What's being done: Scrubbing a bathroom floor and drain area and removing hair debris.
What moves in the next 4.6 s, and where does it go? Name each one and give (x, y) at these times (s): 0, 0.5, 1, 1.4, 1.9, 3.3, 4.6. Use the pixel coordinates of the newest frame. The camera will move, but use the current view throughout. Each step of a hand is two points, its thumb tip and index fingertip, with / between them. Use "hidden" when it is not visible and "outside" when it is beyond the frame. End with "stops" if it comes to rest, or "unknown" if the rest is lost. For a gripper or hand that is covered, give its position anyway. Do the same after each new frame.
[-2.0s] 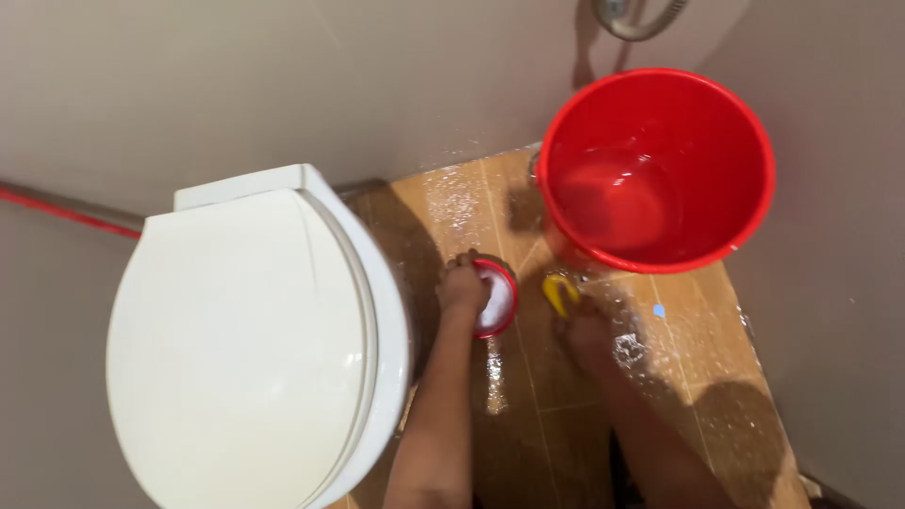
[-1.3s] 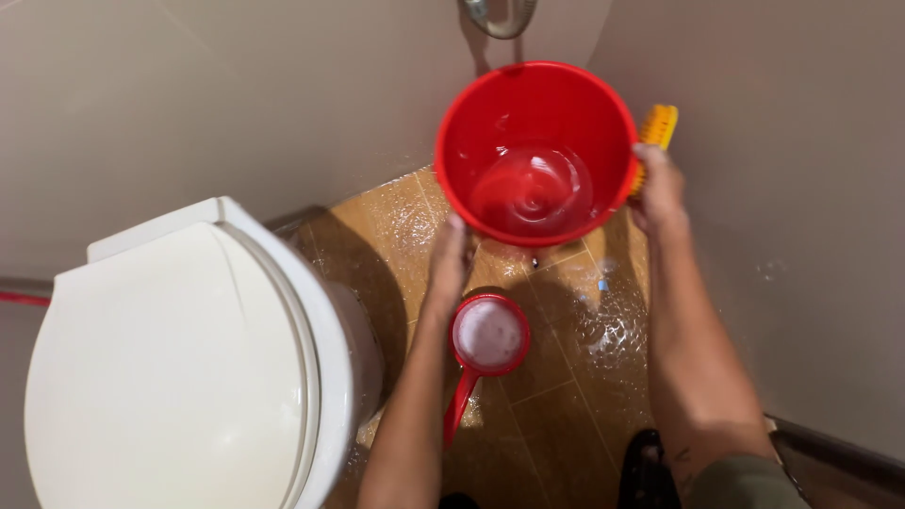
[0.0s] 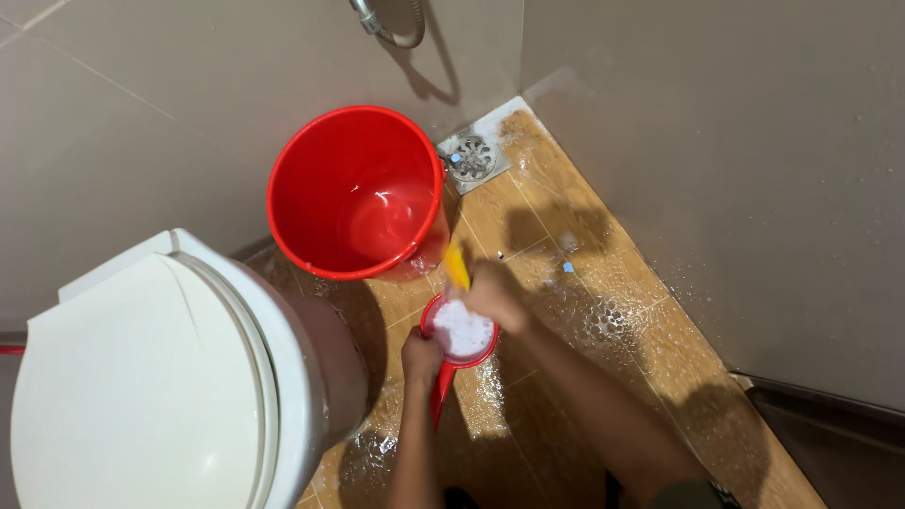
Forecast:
red water dipper: (460, 331) (503, 299) (495, 272) (518, 265) stops
yellow scrub brush: (457, 269) (546, 264) (618, 261) (611, 251) (650, 312) (500, 189) (499, 127)
left hand: (437, 332)/(432, 331) (470, 306)/(467, 297) (470, 260)/(453, 257) (476, 140)/(463, 116) (452, 149)/(444, 146) (477, 265)/(470, 237) (481, 255)/(477, 228)
right hand: (445, 290)/(464, 286) (495, 315)/(502, 301) (599, 259)/(625, 263) (589, 254)/(609, 250) (614, 290)/(629, 293) (518, 183)/(528, 166) (496, 143)/(504, 116)

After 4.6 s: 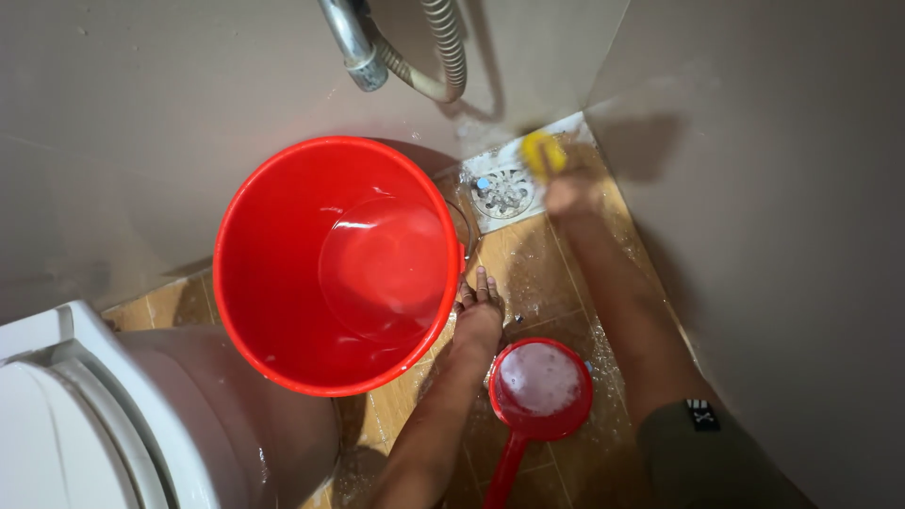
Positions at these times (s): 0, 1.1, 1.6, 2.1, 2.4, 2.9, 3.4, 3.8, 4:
yellow scrub brush: (543, 156) (625, 234) (666, 337) (684, 407) (663, 339) (528, 257) (534, 239) (531, 271) (598, 231)
left hand: (490, 316)/(492, 278) (499, 322)/(491, 269) (495, 305)/(485, 266) (476, 302)/(475, 275) (465, 357)/(468, 309) (477, 384)/(477, 318) (470, 358)/(482, 315) (468, 350)/(484, 307) (469, 347)/(483, 304)
right hand: (535, 177)/(552, 141) (604, 264)/(639, 232) (638, 355)/(677, 326) (650, 419)/(683, 408) (629, 352)/(662, 323) (566, 254)/(584, 220) (535, 253)/(533, 221) (537, 292)/(529, 263) (575, 262)/(584, 225)

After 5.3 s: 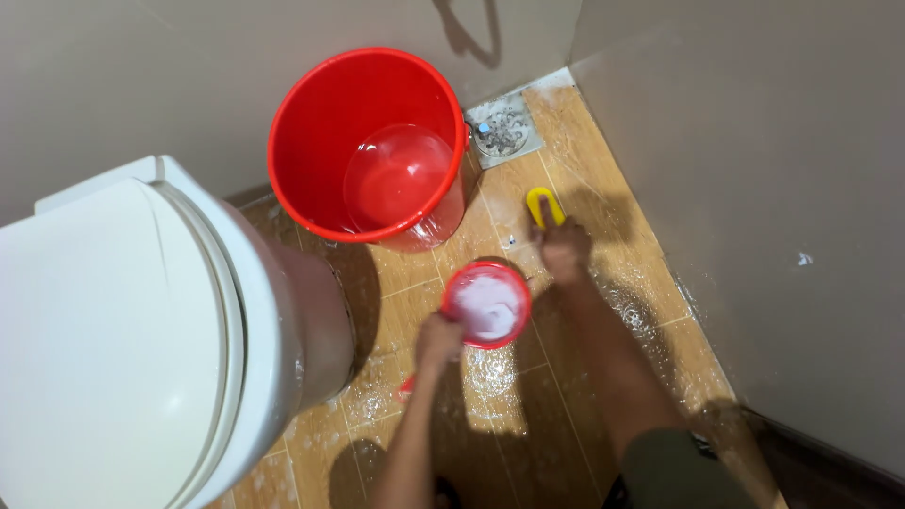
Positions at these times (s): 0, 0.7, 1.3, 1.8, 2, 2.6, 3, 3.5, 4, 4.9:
red water dipper: (485, 304) (427, 298) (492, 278) (483, 260) (470, 272) (450, 315) (457, 296) (471, 264) (432, 292) (404, 320)
yellow scrub brush: (544, 209) (516, 313) (542, 305) (568, 243) (552, 247) (554, 275) (556, 298) (544, 289) (535, 283) (371, 292)
left hand: (464, 322)/(463, 331) (403, 308)/(401, 331) (469, 284)/(463, 298) (468, 280)/(469, 297) (462, 295)/(466, 308) (446, 330)/(440, 322) (440, 314)/(430, 286) (477, 310)/(440, 270) (425, 321)/(432, 326) (418, 345)/(412, 325)
right hand: (524, 248)/(526, 217) (523, 334)/(533, 313) (544, 326)/(537, 298) (560, 262)/(575, 227) (548, 259)/(564, 233) (463, 301)/(472, 294) (574, 284)/(557, 302) (528, 290)/(519, 288) (517, 303)/(518, 288) (408, 285)/(421, 273)

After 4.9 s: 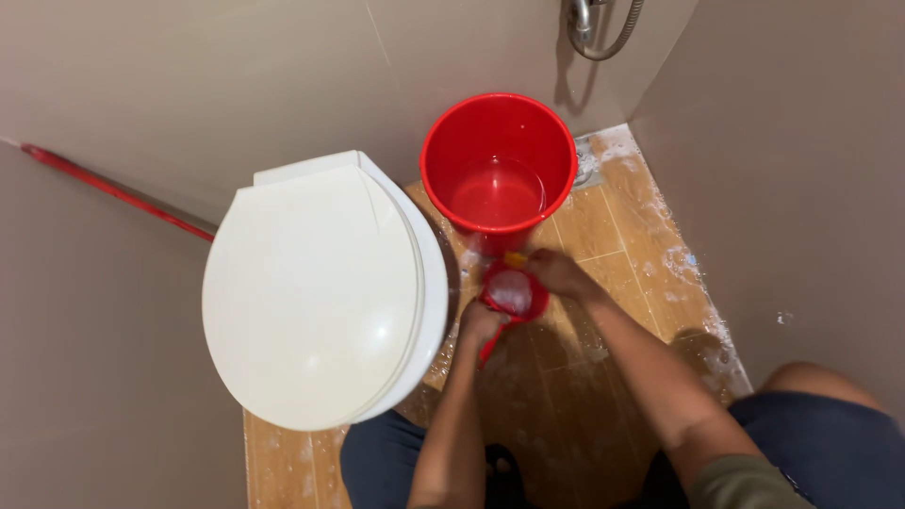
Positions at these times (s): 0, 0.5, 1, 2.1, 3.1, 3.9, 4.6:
red water dipper: (513, 293) (535, 274) (567, 246) (563, 264) (579, 251) (530, 266) (518, 266)
yellow scrub brush: (518, 260) hidden hidden (573, 288) stops
left hand: (510, 319)/(502, 305) (512, 314)/(514, 303) (544, 292)/(539, 287) (536, 294)/(530, 272) (551, 285)/(545, 263) (517, 298)/(507, 284) (510, 305)/(501, 293)
right hand: (519, 268)/(520, 263) (572, 286)/(557, 291) (586, 206)/(574, 216) outside (568, 78)/(589, 84) (552, 182)/(548, 181) (576, 179)/(580, 187)

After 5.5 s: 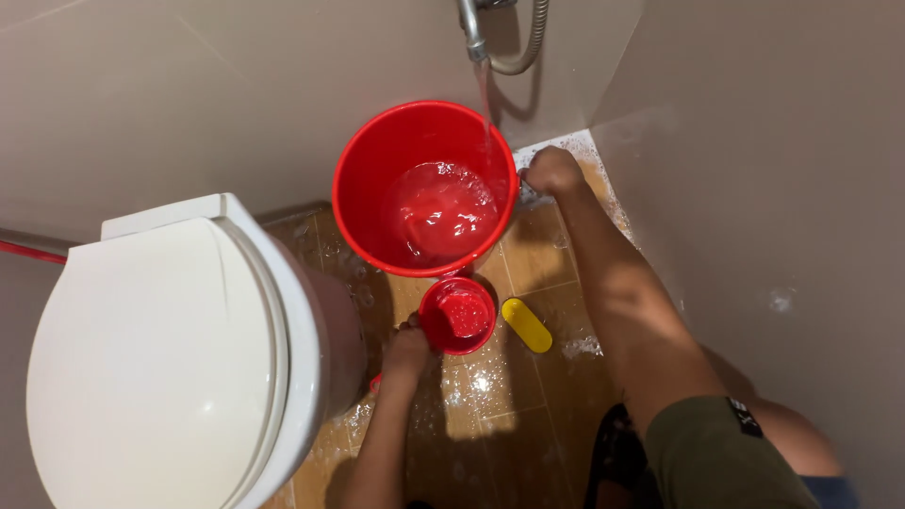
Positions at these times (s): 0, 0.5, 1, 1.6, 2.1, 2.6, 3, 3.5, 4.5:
gray clump of hair debris: hidden hidden hidden hidden (565, 202) (554, 180) (547, 163) hidden hidden
left hand: (442, 346)/(425, 335) (514, 214)/(495, 196) (508, 211)/(500, 207) (517, 209)/(503, 212) (509, 209)/(497, 207) (515, 207)/(501, 208) (517, 209)/(503, 210) (514, 210)/(499, 211) (504, 213)/(496, 216)
right hand: (522, 175)/(536, 174) (520, 162)/(530, 155) (514, 174)/(527, 169) (530, 198)/(530, 195) (564, 206)/(567, 199) (514, 184)/(512, 172) (543, 161)/(533, 161) (538, 169)/(544, 169) (524, 191)/(524, 182)

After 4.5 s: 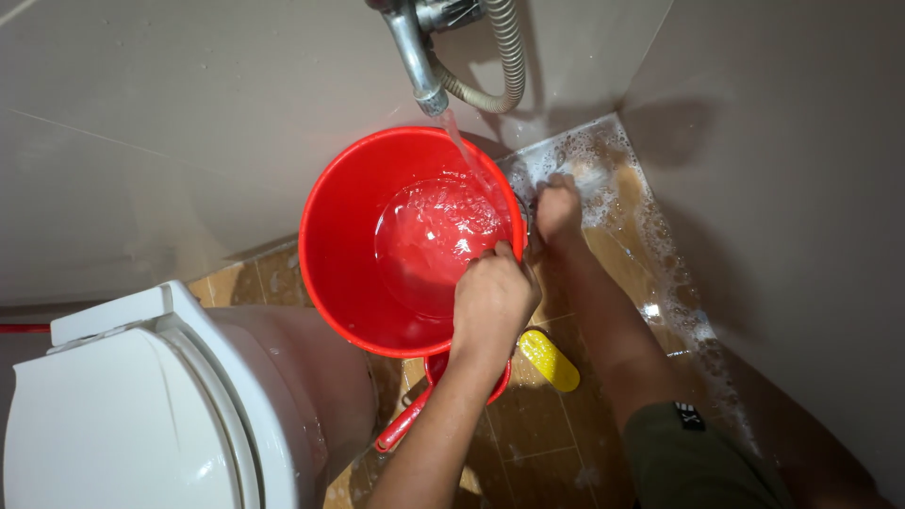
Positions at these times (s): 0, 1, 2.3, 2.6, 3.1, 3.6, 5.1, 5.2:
gray clump of hair debris: hidden (606, 194) (544, 301) (540, 303) (545, 306) (545, 295) (557, 270) (558, 269)
left hand: (512, 267)/(502, 266) (551, 289)/(524, 260) (523, 279)/(547, 270) (520, 279)/(544, 273) (526, 283)/(549, 279) (531, 272)/(554, 268) (542, 246)/(564, 245) (544, 243)/(567, 243)
right hand: (541, 199)/(540, 186) (602, 205)/(595, 208) (540, 187)/(530, 174) (540, 193)/(538, 193) (553, 174)/(545, 173) (538, 188)/(542, 186) (555, 152)/(562, 162) (555, 151)/(560, 159)

